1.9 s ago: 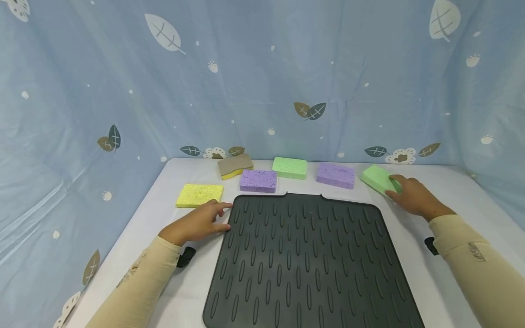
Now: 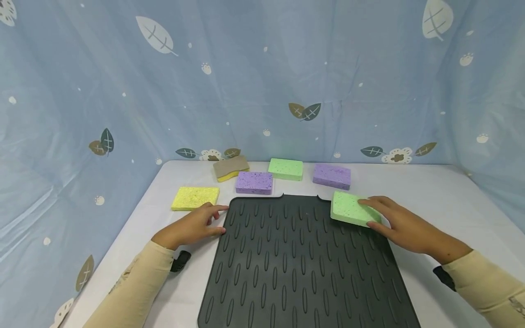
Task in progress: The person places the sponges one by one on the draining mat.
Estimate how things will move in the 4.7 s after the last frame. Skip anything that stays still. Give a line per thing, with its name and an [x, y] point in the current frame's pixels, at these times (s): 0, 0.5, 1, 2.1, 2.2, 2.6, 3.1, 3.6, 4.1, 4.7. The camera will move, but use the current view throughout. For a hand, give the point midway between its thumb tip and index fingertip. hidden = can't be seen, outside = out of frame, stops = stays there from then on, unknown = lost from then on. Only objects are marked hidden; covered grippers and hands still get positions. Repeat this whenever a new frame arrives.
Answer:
right hand: [362, 215] [360, 219] [358, 221] [345, 179] stops

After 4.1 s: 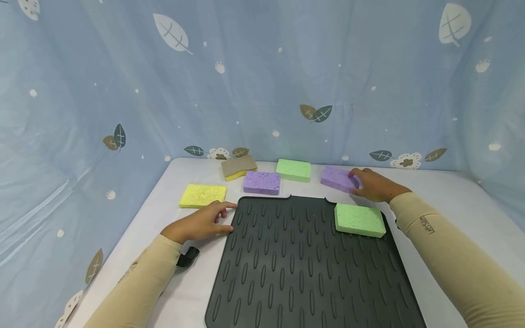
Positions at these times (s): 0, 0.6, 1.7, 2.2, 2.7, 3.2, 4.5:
purple sponge: [340, 179] [346, 180] [360, 190] [363, 207] [361, 230] [361, 247] [368, 259]
right hand: [349, 187] [355, 186] [374, 198] [380, 219] [377, 243] [376, 257] [383, 269]

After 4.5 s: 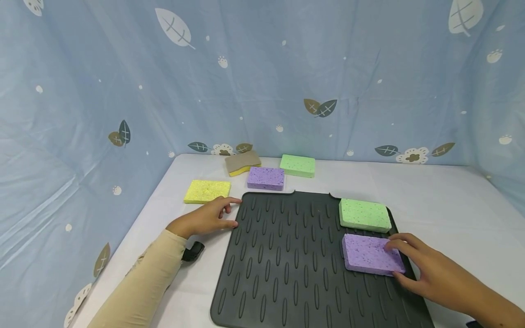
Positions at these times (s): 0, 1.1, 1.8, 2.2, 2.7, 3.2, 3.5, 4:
right hand: [389, 265] [389, 244] [362, 196] [343, 181] [323, 171] [309, 168] [303, 167] [300, 167]

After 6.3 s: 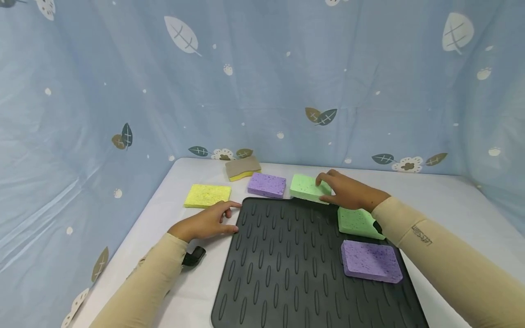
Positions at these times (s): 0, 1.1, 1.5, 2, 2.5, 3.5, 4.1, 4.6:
green sponge: [311, 189] [313, 214] stops
right hand: [318, 195] [321, 221] [323, 223] [323, 224] [331, 215] [393, 204] [391, 229] [390, 236]

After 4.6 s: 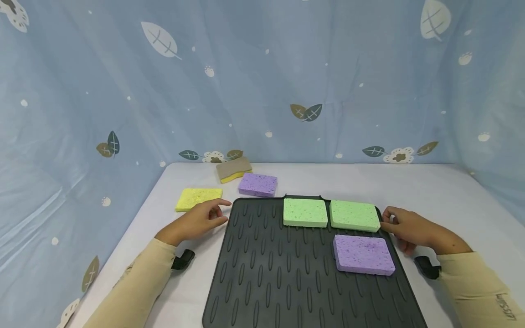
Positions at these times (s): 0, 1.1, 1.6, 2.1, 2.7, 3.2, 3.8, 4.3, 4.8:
yellow sponge: [199, 200] [199, 200] [199, 200] [199, 199] [199, 200] [199, 201] [202, 200] [213, 200] [230, 207]
left hand: [226, 214] [203, 206] [201, 205] [199, 204] [199, 204] [198, 209] [201, 204] [212, 202] [229, 210]

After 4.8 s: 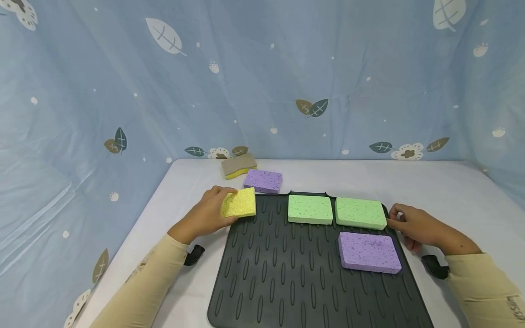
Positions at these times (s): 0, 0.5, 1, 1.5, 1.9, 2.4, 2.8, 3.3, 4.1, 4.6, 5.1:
yellow sponge: [235, 203] [251, 211] [258, 210] stops
purple sponge: [263, 181] [263, 181] [263, 181] [263, 181] [263, 181] [263, 181] [264, 182] [264, 182] [261, 178] [258, 171] [269, 181]
left hand: [234, 206] [252, 214] [259, 211] [263, 210] [264, 211] [260, 191] [259, 181] [262, 182] [260, 175] [257, 172] [268, 183]

